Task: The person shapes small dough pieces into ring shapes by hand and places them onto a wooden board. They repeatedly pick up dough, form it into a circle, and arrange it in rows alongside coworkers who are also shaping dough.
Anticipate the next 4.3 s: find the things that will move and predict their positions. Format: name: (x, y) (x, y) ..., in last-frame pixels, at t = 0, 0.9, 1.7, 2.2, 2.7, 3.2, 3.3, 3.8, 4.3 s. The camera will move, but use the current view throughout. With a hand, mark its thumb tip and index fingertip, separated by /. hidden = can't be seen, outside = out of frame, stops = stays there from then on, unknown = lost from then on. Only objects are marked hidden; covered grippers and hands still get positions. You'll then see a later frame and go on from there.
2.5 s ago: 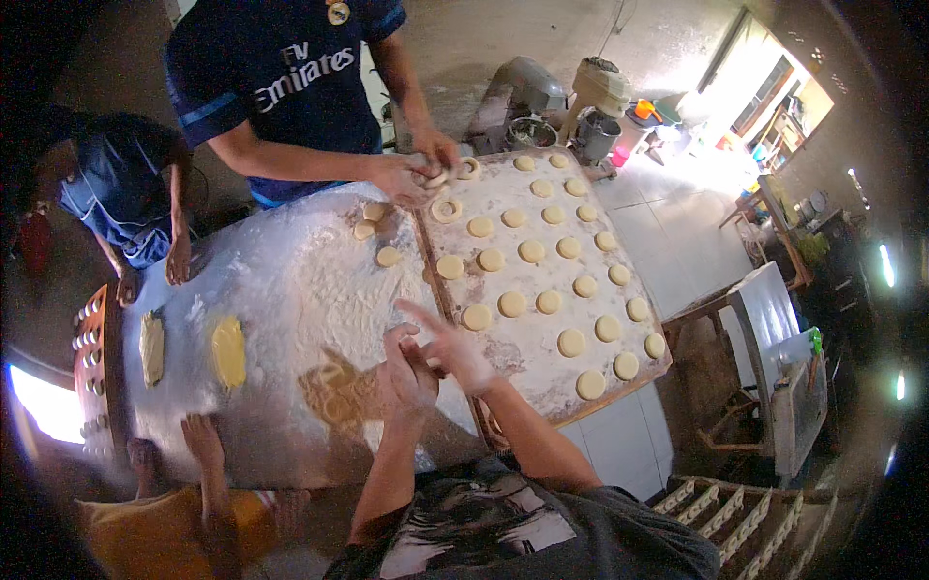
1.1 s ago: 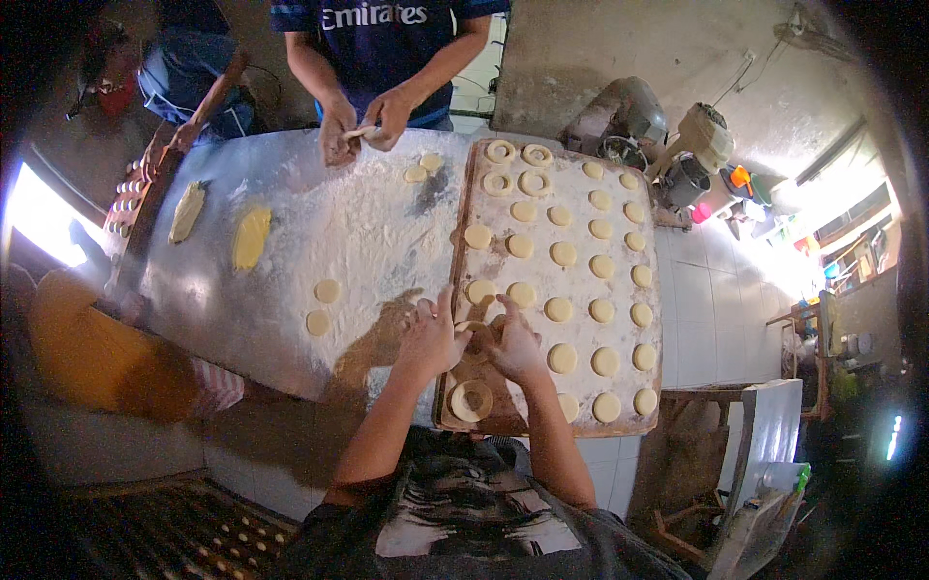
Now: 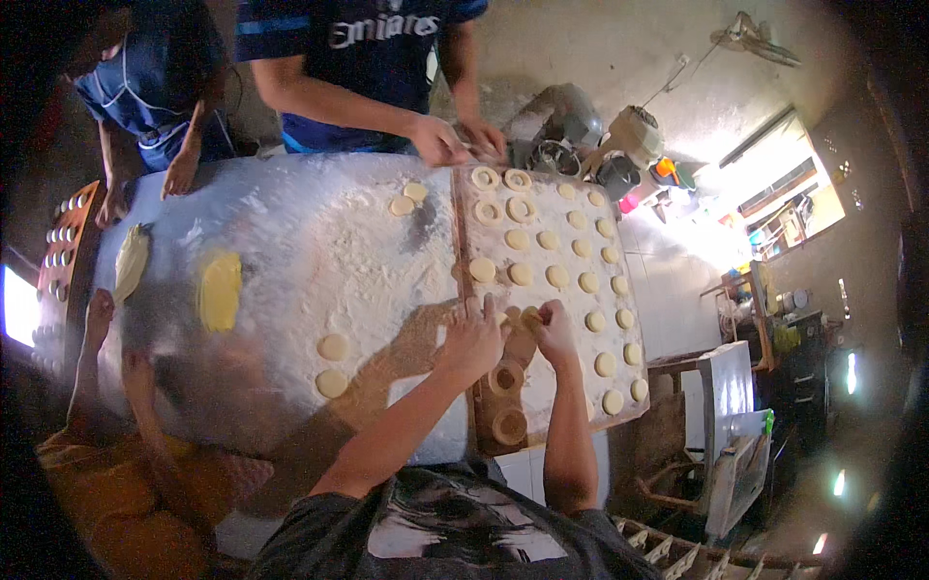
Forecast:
pale dough piece: (533, 316) (374, 310) (470, 349) (557, 346) (558, 328) (505, 280) (505, 326) stops
pale dough piece: (574, 365) (574, 365) (574, 365) (574, 365) (574, 365) (574, 365) (574, 365) (574, 365) (495, 324)
left hand: (500, 347)/(491, 308) (380, 316)/(376, 308) (432, 318)/(424, 293) (502, 321)/(501, 312) (536, 313)/(532, 297) (487, 276)/(460, 254) (478, 288)/(448, 256) (534, 314)/(524, 287) (457, 331)/(451, 311)
right hand: (534, 320)/(544, 310) (388, 313)/(393, 285) (462, 318)/(444, 283) (577, 314)/(541, 284) (563, 304)/(541, 284) (493, 285)/(505, 263) (487, 305)/(511, 270) (568, 360)/(579, 350) (495, 329)/(496, 311)

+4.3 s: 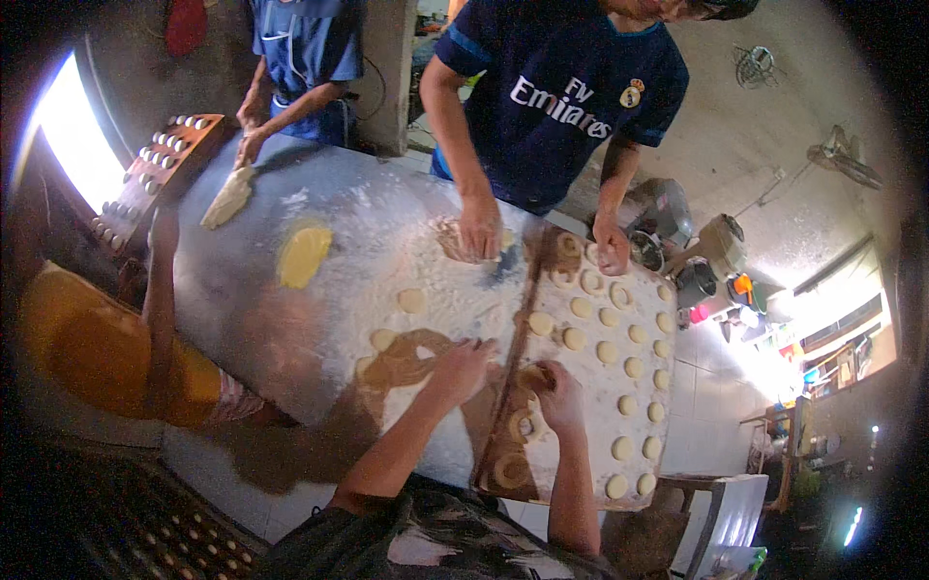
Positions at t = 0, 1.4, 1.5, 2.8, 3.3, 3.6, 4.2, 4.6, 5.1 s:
pale dough piece: (534, 377) (451, 356) (461, 345) (567, 420) (567, 429) stops
pale dough piece: (621, 448) (621, 448) (621, 448) (621, 448) (621, 448) (612, 442) (454, 337) (424, 326) (413, 322)
pale dough piece: (587, 484) (587, 484) (587, 484) (587, 484) (587, 484) (544, 463) (444, 404) (404, 391) (404, 391)
left hand: (499, 373)/(500, 353) (437, 330)/(447, 325) (460, 337)/(466, 337) (559, 401)/(554, 359) (553, 429)/(561, 383) (583, 480)/(583, 462) (446, 407)/(448, 390) (419, 342)/(416, 328) (412, 318)/(406, 290)
right hand: (533, 382)/(540, 367) (461, 336)/(454, 309) (478, 341)/(475, 311) (577, 403)/(602, 387) (565, 429)/(596, 401) (614, 446)/(627, 440) (458, 336)/(464, 326) (429, 329)/(437, 312) (422, 328)/(435, 289)

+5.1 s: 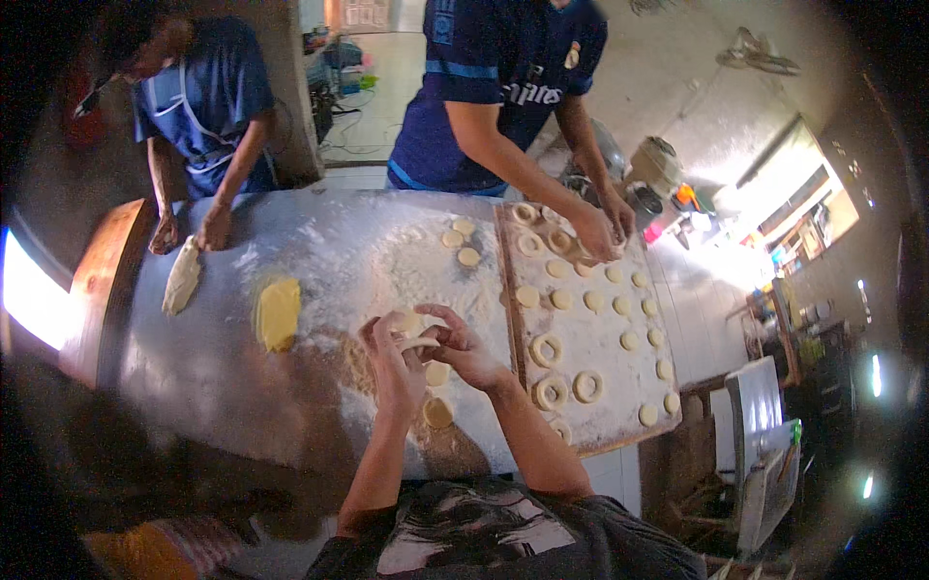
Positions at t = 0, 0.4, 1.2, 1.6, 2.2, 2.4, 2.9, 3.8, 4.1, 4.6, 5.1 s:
pale dough piece: (418, 344) (495, 367) (630, 402) (594, 428) stops
pale dough piece: (437, 412) (437, 412) (437, 412) (437, 412) (445, 418) (426, 417) (419, 398) (533, 381) (598, 366) (617, 349) (578, 339)
left hand: (412, 340)/(398, 315) (458, 348)/(450, 332) (616, 389)/(607, 369) (581, 406)/(569, 365) (437, 430)/(413, 424) (423, 433)/(401, 426) (424, 406)/(411, 393) (504, 365)/(499, 357) (564, 351)/(558, 349) (604, 336)/(595, 327) (564, 341)/(553, 300)
right hand: (428, 346)/(422, 304) (522, 323)/(482, 302) (630, 377)/(614, 352) (595, 407)/(613, 371) (463, 413)/(461, 397) (424, 407)/(428, 391) (427, 392)/(428, 362) (524, 362)/(504, 337) (582, 344)/(565, 330) (621, 323)/(598, 312) (572, 339)/(586, 306)

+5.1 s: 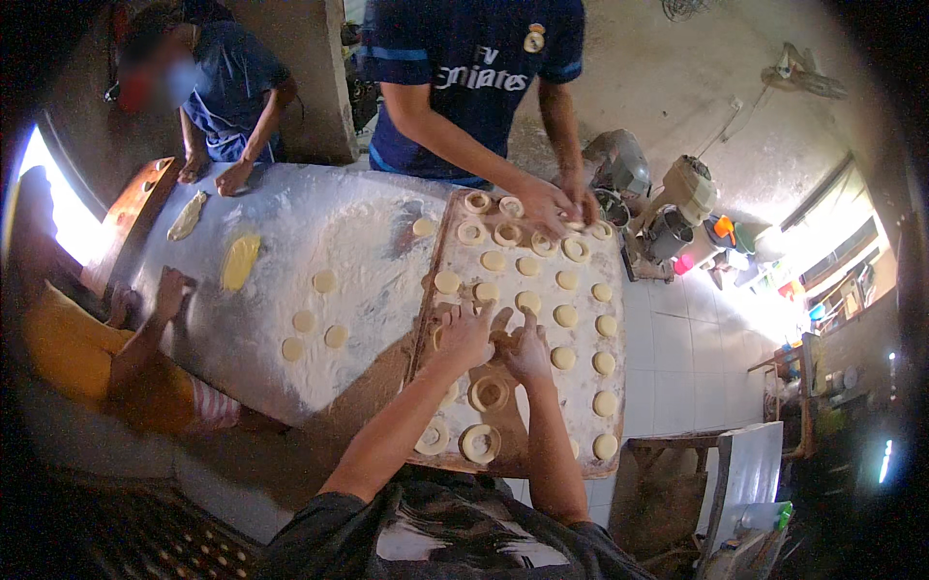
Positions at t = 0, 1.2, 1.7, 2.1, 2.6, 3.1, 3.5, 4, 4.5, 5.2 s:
pale dough piece: (335, 335) (317, 332) (313, 333) (358, 344) (524, 434) (553, 436) (530, 447) stops
pale dough piece: (572, 448) (572, 448) (572, 448) (572, 448) (572, 448) (574, 446) (575, 444) (577, 441) (341, 325) (297, 315)
left hand: (491, 343)/(488, 296) (310, 337)/(310, 333) (284, 319)/(293, 303) (342, 332)/(360, 325) (506, 401)/(512, 392) (554, 415)/(549, 389) (519, 436)/(523, 392) (565, 376)/(567, 353) (321, 367)/(319, 349) (307, 331)/(301, 313)
right hand: (504, 344)/(530, 311) (318, 331)/(330, 302) (328, 331)/(331, 301) (362, 342)/(364, 317) (522, 415)/(534, 391) (565, 419)/(576, 406) (537, 438)/(570, 415) (554, 437)/(571, 423) (346, 332)/(356, 317) (320, 312)/(327, 282)

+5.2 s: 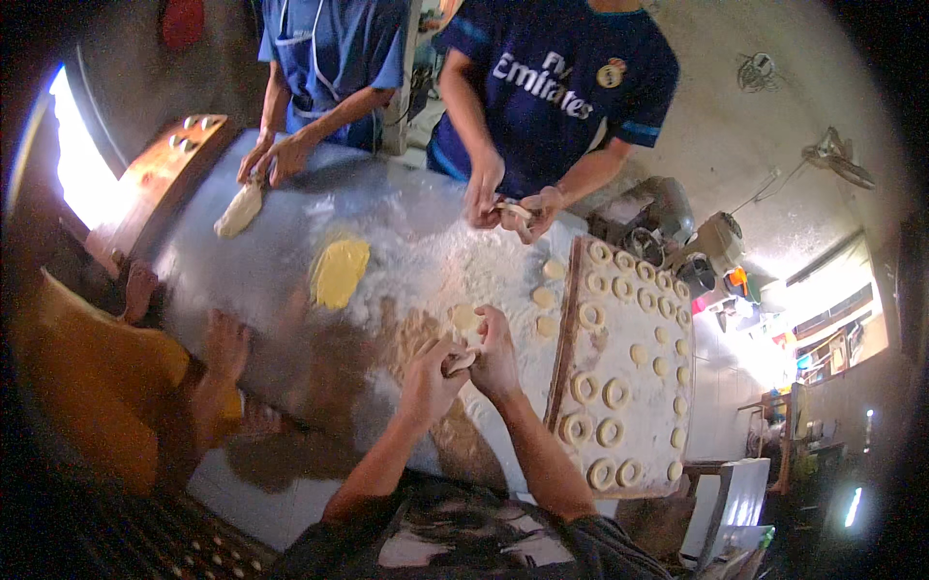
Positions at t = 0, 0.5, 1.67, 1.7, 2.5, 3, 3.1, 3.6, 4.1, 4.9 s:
pale dough piece: (462, 361) (497, 397) (650, 427) (639, 439) stops
pale dough piece: (675, 470) (675, 470) (675, 470) (675, 470) (672, 463) (670, 459) (651, 427) (485, 344) (476, 347) (579, 391)
left hand: (462, 375)/(459, 357) (463, 376)/(461, 364) (643, 410)/(638, 388) (639, 411)/(634, 385) (644, 429)/(649, 404) (653, 421)/(657, 411) (594, 403)/(598, 389) (461, 367)/(454, 360) (471, 355)/(467, 337) (562, 370)/(551, 364)
right hand: (469, 353)/(482, 322) (507, 373)/(500, 338) (647, 421)/(659, 409) (643, 421)/(660, 407) (663, 455)/(679, 445) (666, 454)/(675, 446) (646, 425)/(654, 409) (478, 345)/(492, 334) (477, 347)/(491, 327) (607, 363)/(574, 349)

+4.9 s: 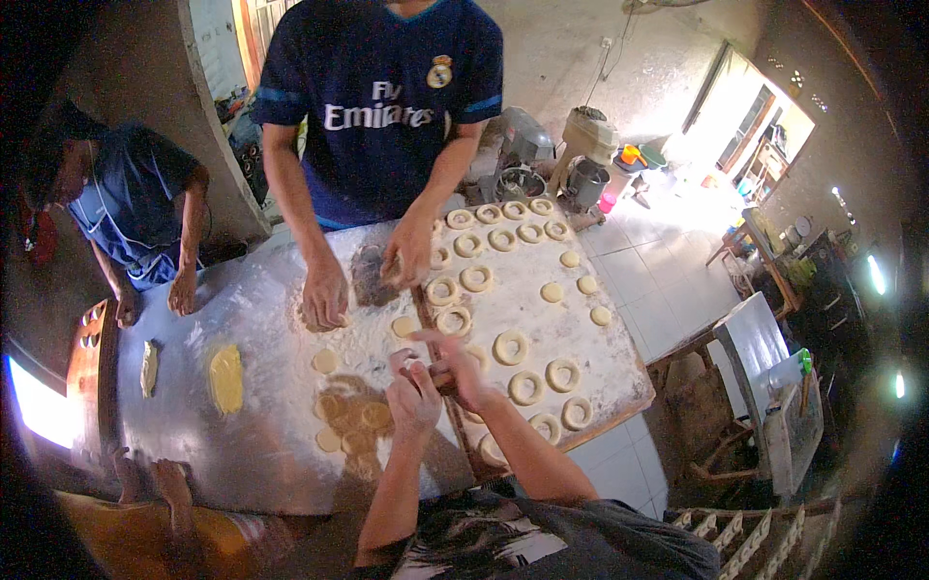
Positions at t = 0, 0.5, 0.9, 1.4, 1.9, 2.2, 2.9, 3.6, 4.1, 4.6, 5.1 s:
pale dough piece: (434, 374) (567, 343) (570, 318) (546, 333) stops
pale dough piece: (599, 315) (599, 315) (599, 315) (599, 315) (569, 316) (371, 353) (317, 366) (401, 381) (584, 390) (635, 388) (607, 400)
pale dough piece: (552, 291) (552, 291) (552, 291) (552, 291) (412, 335) (318, 361) (310, 369) (301, 377) stops
left hand: (420, 360)/(414, 357) (544, 320)/(536, 321) (563, 306)/(546, 301) (541, 329)/(517, 298) (531, 316)/(522, 299) (335, 365)/(326, 362) (329, 366)/(317, 351) (374, 364)/(368, 350) (543, 368)/(538, 351) (617, 363)/(603, 354) (596, 392)/(597, 349)
right hand: (455, 330)/(423, 334) (588, 310)/(558, 302) (567, 302)/(548, 293) (543, 325)/(559, 295) (553, 320)/(551, 309) (375, 358)/(374, 345) (329, 353)/(333, 315) (392, 357)/(388, 323) (600, 357)/(559, 337) (644, 362)/(622, 341) (599, 391)/(618, 355)

